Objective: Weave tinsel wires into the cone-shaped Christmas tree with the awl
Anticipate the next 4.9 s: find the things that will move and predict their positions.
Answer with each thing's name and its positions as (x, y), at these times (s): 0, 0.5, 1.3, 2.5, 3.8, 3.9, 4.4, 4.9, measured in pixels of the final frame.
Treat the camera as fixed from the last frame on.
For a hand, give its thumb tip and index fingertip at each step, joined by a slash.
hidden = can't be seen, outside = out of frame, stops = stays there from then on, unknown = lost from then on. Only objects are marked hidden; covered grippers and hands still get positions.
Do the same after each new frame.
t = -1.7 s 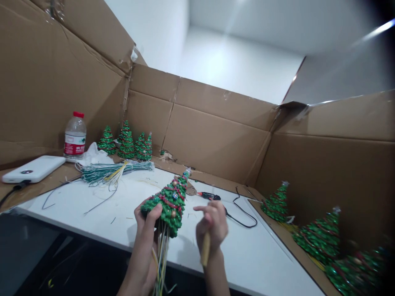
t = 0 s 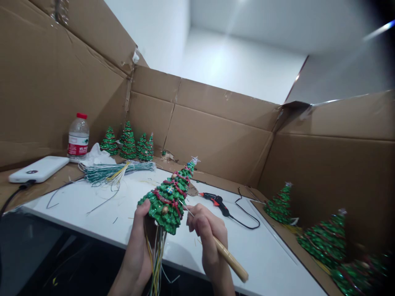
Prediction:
wooden-handled awl: (220, 247) (213, 256) (237, 237) (208, 253) (194, 264) (194, 262) (206, 264) (211, 259)
left hand: (154, 198)/(157, 201) (157, 198)/(165, 195) (156, 204)/(156, 201) (150, 198)/(152, 198) (149, 203)/(148, 204) (149, 203)/(149, 205) (148, 201)/(152, 202) (154, 204)/(152, 199)
right hand: (200, 215)/(195, 237) (196, 217)/(185, 230) (225, 211)/(213, 220) (193, 217)/(189, 239) (184, 224)/(179, 242) (186, 224)/(182, 242) (194, 229)/(187, 251) (196, 220)/(191, 244)

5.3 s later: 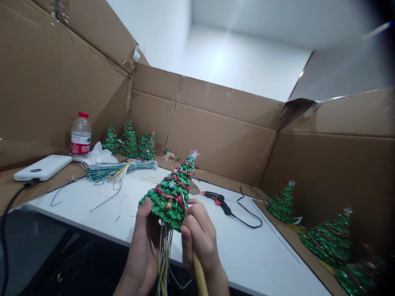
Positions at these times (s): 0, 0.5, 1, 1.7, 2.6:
wooden-handled awl: (196, 261) (199, 253) (207, 261) (206, 259) (209, 243)
left hand: (155, 196)/(162, 195) (152, 194)/(154, 196) stops
right hand: (187, 227)/(183, 243) (191, 221)/(187, 234) (191, 226)/(190, 247) (194, 225)/(189, 242) (197, 206)/(190, 204)

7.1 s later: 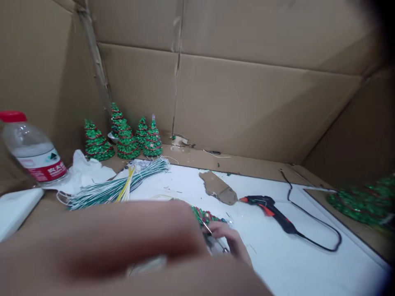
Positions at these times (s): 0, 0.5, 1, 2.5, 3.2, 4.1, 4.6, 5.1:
decorated miniature Christmas tree with wires: hidden (190, 231) (190, 224) stops
wooden-handled awl: hidden (253, 251) (249, 254) (244, 240) (242, 242) (237, 243) (246, 249) (245, 260)

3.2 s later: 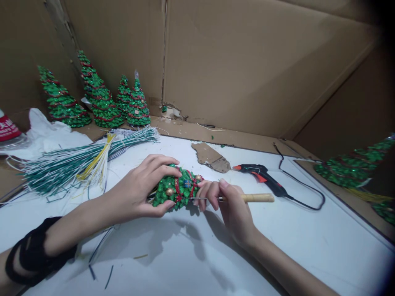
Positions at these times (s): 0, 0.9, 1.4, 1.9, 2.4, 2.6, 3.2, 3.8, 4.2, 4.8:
wooden-handled awl: (241, 198) (235, 199) (246, 205) (245, 216) (238, 196) (231, 183) (227, 171) (248, 185) (239, 193) (234, 206)
left hand: (170, 199)/(180, 178) (163, 194)/(178, 177) stops
right hand: (219, 177)/(219, 212) (212, 182)/(224, 223) (219, 183)/(225, 221) (218, 190)/(225, 227) (207, 177)/(222, 210) (199, 172)/(217, 203) (198, 169)/(219, 191) (213, 173)/(233, 210) (208, 175)/(223, 211) (201, 182)/(215, 215)

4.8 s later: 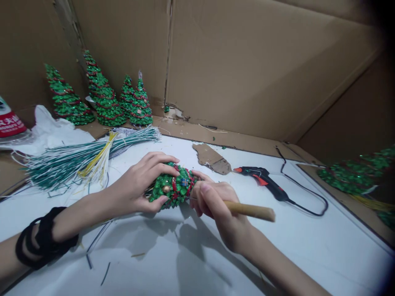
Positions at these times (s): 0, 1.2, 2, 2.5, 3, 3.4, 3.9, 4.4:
wooden-handled awl: (232, 208) (226, 175) (230, 185) (245, 188) (239, 205) (269, 216) (231, 224) (292, 190)
left hand: (163, 194)/(178, 179) (163, 198)/(180, 183) (163, 192)/(179, 177) (167, 197)/(180, 176) (164, 189)/(169, 199) (157, 200)/(155, 209) (174, 210)/(174, 211) (167, 207)/(168, 206)
right hand: (200, 183)/(213, 217) (197, 175)/(218, 199) (200, 178)/(225, 213) (214, 172)/(227, 214) (209, 181)/(205, 233) (244, 181)/(231, 223) (198, 200)/(197, 237) (258, 158)/(262, 198)

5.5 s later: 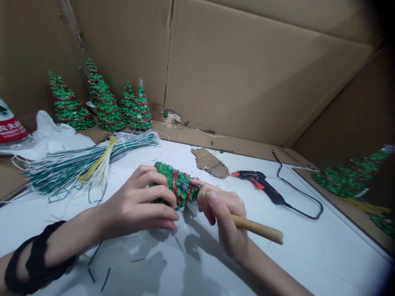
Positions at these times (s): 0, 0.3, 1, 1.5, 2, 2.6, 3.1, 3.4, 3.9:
wooden-handled awl: (238, 222) (237, 222) (228, 239) (220, 200) (229, 192) (227, 186) (230, 191) stops
left hand: (176, 225)/(176, 218) (177, 247)/(176, 216) (174, 207)/(181, 193) (171, 199)/(180, 194) (169, 194)/(178, 194) (167, 190)/(175, 194) (165, 203)/(172, 200) (176, 291)/(169, 261) outside/(187, 237)
right hand: (212, 193)/(219, 229) (211, 192)/(216, 227) (199, 206)/(205, 231) (195, 178)/(204, 213) (204, 172)/(213, 205) (204, 172)/(223, 203) (207, 172)/(213, 203) stops

